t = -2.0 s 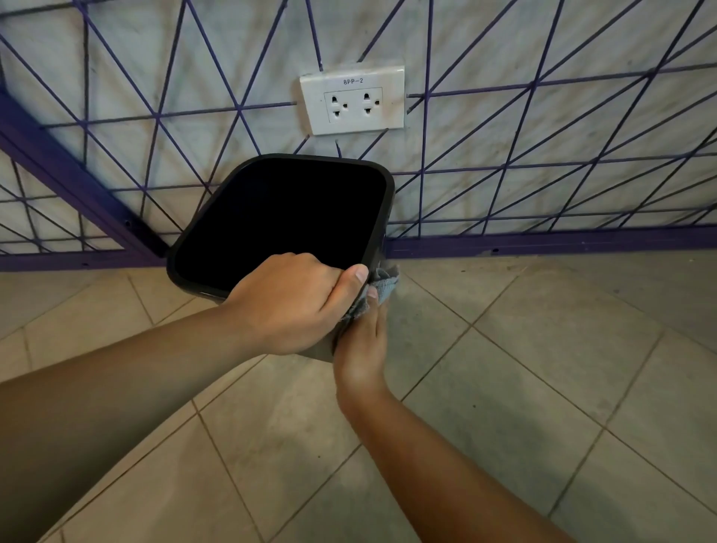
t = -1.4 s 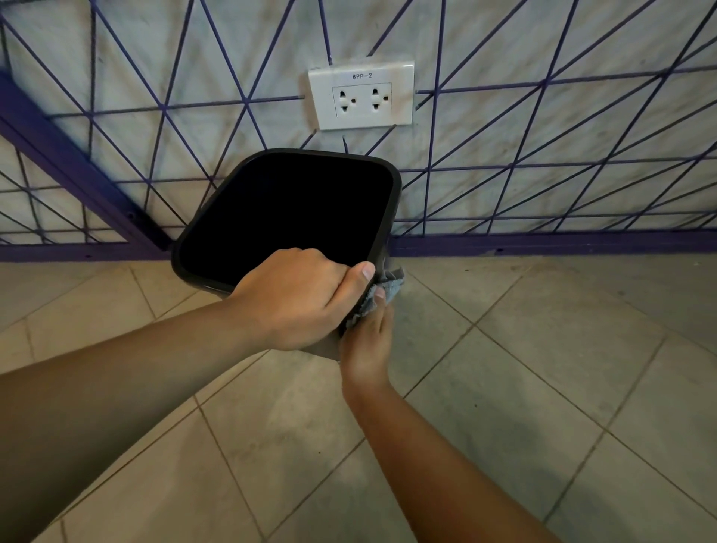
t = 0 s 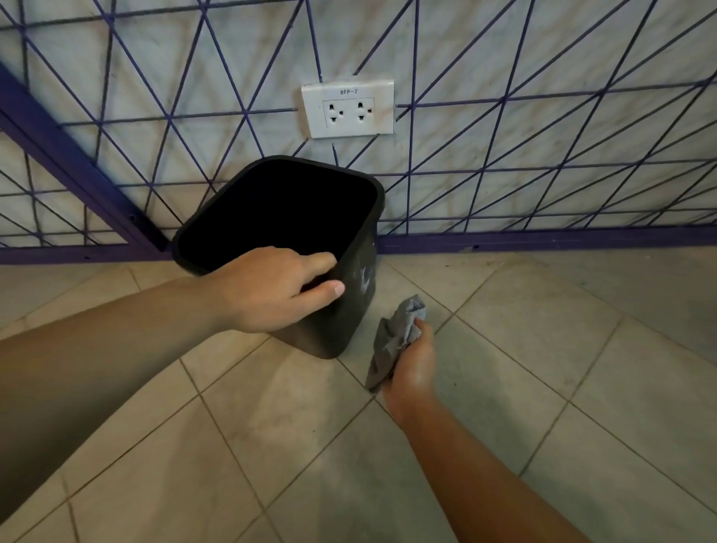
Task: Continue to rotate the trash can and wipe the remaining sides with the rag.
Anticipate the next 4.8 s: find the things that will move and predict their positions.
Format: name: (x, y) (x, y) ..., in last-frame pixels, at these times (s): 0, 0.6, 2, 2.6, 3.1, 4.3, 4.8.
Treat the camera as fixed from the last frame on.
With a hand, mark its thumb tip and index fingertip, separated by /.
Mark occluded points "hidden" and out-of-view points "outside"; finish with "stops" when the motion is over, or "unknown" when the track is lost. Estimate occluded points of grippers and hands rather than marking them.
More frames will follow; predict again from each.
gray rag: (393, 336) (354, 298) (379, 244) (380, 242) (372, 250) (383, 261) (383, 241)
left hand: (343, 283)/(320, 294) (344, 272)/(324, 291) (347, 259)/(330, 292) (347, 256)/(335, 290) (345, 260)/(337, 288) (342, 265)/(320, 290) (345, 263)/(327, 289)
right hand: (412, 321)/(395, 317) (365, 276)/(396, 258) (380, 239)/(388, 234) (379, 246)/(398, 236) (359, 250)/(388, 235) (368, 255)/(373, 254) (375, 239)/(369, 236)

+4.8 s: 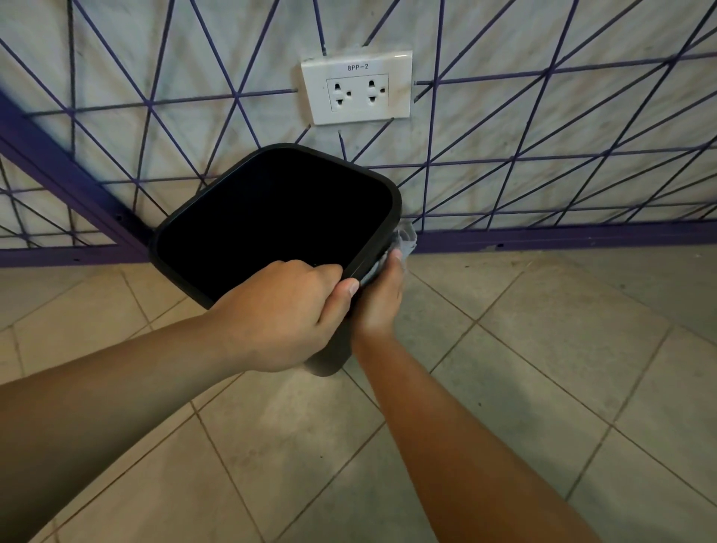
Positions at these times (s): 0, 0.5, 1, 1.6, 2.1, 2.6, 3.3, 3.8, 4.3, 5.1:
gray rag: (399, 243) (402, 235) (401, 231) (399, 238) (383, 280) (392, 272) (381, 289) (386, 285) (386, 294) (372, 295)
left hand: (358, 278)/(336, 307) (359, 275)/(342, 302) (356, 276)/(343, 303) (356, 271)/(343, 298) (366, 292)/(328, 307) (361, 285)/(326, 306) (353, 294)/(326, 303) (350, 294)/(322, 306) (352, 291)/(321, 305) (355, 290)/(316, 308)
right hand: (392, 243)/(382, 236) (384, 239)/(381, 225) (377, 237)/(368, 226) (383, 239)/(371, 236) (354, 286)/(357, 270) (367, 274)/(350, 274) (358, 288)/(354, 284) (363, 282)/(353, 279) (373, 294)/(352, 284) (347, 286)/(346, 282)

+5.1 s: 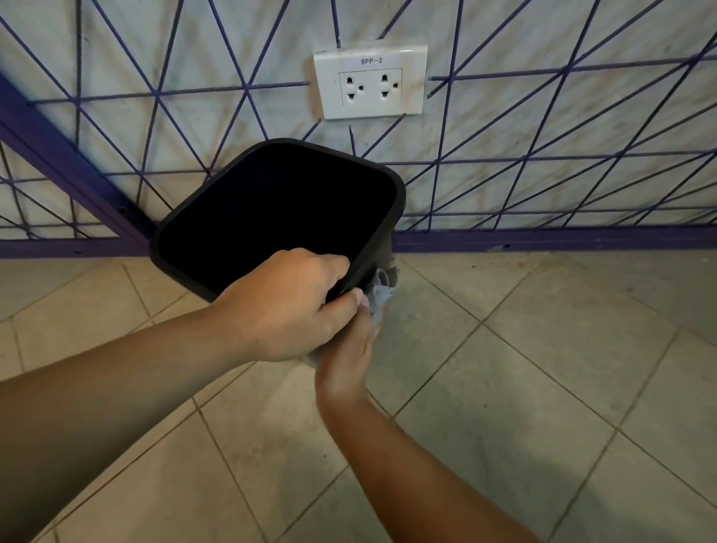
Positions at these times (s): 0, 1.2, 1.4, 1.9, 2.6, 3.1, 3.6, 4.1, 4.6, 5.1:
black plastic trash can: (290, 234) (292, 235) (292, 230) (295, 231) (291, 229) (289, 227) (283, 228) (278, 224) stops
gray rag: (380, 293) (388, 274) (381, 277) (374, 307) (385, 294) (390, 279) (389, 273) (381, 271) (383, 274) (374, 252)
left hand: (367, 288)/(327, 305) (369, 275)/(324, 304) (368, 269)/(326, 297) (358, 291)/(331, 296) (359, 292)/(327, 305) (365, 276)/(322, 295) (360, 283)/(316, 295) (356, 280)/(316, 292) (354, 283)/(315, 291) (356, 254)/(326, 288)
right hand: (356, 283)/(352, 279) (365, 261)/(368, 258) (355, 259)/(365, 256) (370, 305)/(355, 294) (368, 290)/(352, 284) (377, 277)/(353, 277) (374, 269)/(351, 274) (360, 275)/(340, 273) (362, 279)/(336, 281) (358, 255)/(344, 249)

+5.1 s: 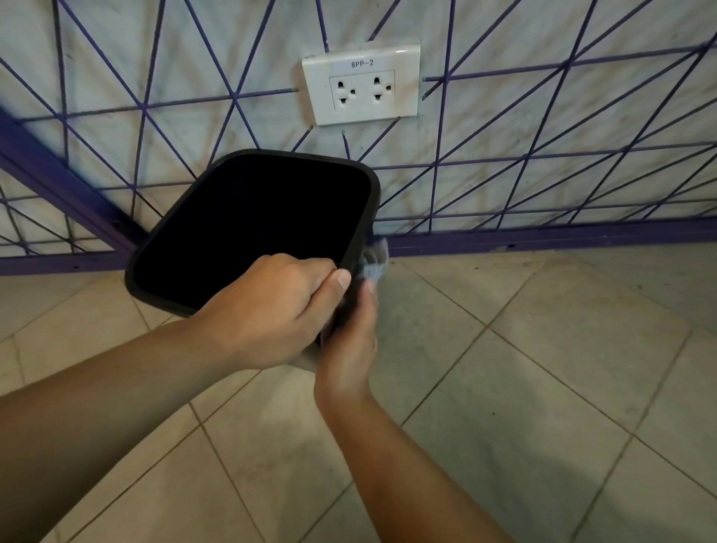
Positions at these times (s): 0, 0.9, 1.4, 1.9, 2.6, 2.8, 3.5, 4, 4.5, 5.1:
black plastic trash can: (266, 242) (264, 245) (262, 241) (264, 243) (338, 298) (331, 284) (332, 281) (340, 265) stops
gray rag: (372, 263) (381, 235) (364, 265) (356, 331) (473, 379) (480, 393) (436, 319) (419, 315) (419, 309) (419, 316)
left hand: (351, 271)/(321, 309) (346, 270)/(313, 309) (351, 278)/(316, 306) (350, 289)/(301, 305) (285, 368)/(312, 344) (243, 325)/(268, 277) (458, 320)/(399, 351) (443, 299)/(389, 350) (440, 293)/(391, 347) (441, 287)/(388, 345)
right hand: (355, 268)/(341, 260) (372, 231)/(362, 224) (342, 270)/(337, 255) (349, 335)/(340, 328) (485, 356)/(465, 355) (495, 366)/(463, 365) (432, 302)/(393, 303) (426, 303)/(403, 305) (431, 303)/(405, 297) (432, 304)/(410, 301)

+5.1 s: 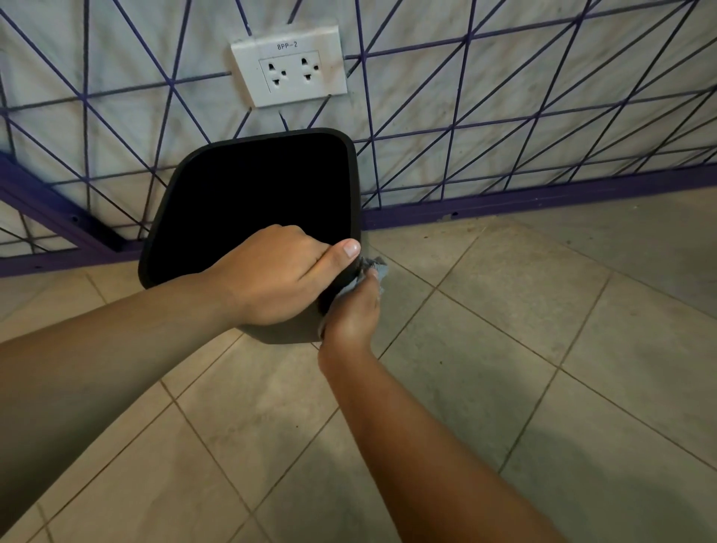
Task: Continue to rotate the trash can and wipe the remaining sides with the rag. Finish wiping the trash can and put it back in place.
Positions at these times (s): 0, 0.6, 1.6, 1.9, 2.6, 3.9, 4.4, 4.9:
gray rag: (363, 275) (360, 282) (369, 258) (362, 295) (347, 302) (346, 313) (342, 309) (366, 343)
left hand: (358, 235)/(319, 291) (355, 233)/(316, 287) (354, 227)/(323, 281) (358, 228)/(315, 279) (363, 238)/(304, 276) (361, 234)/(308, 276) (360, 234)/(306, 276) (357, 242)/(325, 264)
right hand: (367, 261)/(359, 265) (362, 264)/(355, 272) (351, 246)/(350, 250) (368, 290)/(361, 296) (357, 290)/(345, 294) (360, 303)/(339, 304) (354, 300)/(338, 296) (376, 332)/(349, 339)

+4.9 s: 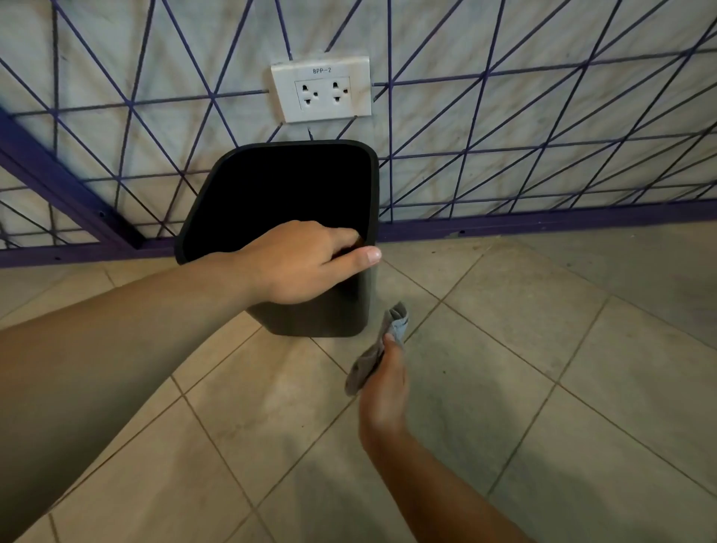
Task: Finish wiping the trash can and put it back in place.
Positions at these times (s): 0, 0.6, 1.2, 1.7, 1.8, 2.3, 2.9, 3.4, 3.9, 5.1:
black plastic trash can: (291, 221) (274, 254) (291, 246) (290, 240) (289, 239) (290, 231) (292, 229) (289, 227) stops
gray rag: (378, 348) (373, 362) (362, 325) (360, 320) (356, 315) (355, 316) (358, 300) (353, 304) (374, 282) (382, 276)
left hand: (382, 250)/(347, 269) (351, 276)/(337, 270) (363, 274)/(334, 307) (361, 256)/(343, 298) (360, 255)/(340, 300) (361, 249)/(327, 305) (361, 244)/(322, 298) (359, 244)/(325, 301) (365, 261)/(374, 263) (364, 259)/(363, 277)
right hand: (387, 338)/(362, 343) (381, 342)/(370, 341) (345, 306)/(331, 314) (349, 307)/(344, 318) (342, 292)/(338, 303) (352, 294)/(341, 310) (355, 284)/(346, 298) (344, 287)/(336, 300) (369, 271)/(352, 275) (368, 270)/(353, 269)

